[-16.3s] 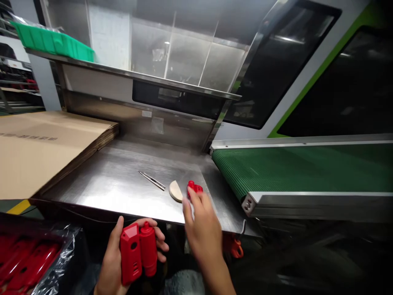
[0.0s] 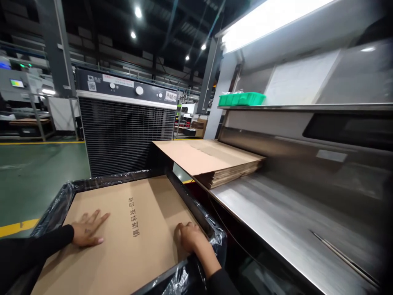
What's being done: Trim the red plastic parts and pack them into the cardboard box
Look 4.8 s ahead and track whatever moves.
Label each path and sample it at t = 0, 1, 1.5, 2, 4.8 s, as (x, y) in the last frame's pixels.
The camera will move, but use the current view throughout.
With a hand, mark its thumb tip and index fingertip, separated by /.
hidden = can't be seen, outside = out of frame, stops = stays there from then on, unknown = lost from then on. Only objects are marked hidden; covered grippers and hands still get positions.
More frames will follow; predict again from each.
red plastic molded part: hidden outside outside outside (293, 279)
printed cardboard sheet: (117, 234) (291, 238) stops

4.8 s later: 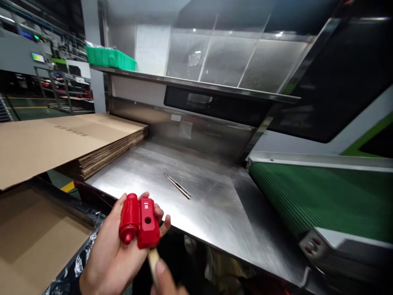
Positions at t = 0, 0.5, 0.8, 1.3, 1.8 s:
red plastic molded part: (139, 221) (136, 223) (141, 235) (124, 219) (144, 249)
beige half-round pad: hidden (156, 221) (185, 208) (203, 200) (202, 200)
left hand: (139, 197)/(149, 197) (140, 200)/(149, 196) (139, 199)/(156, 197) (111, 188)/(140, 182) (135, 200)/(166, 240)

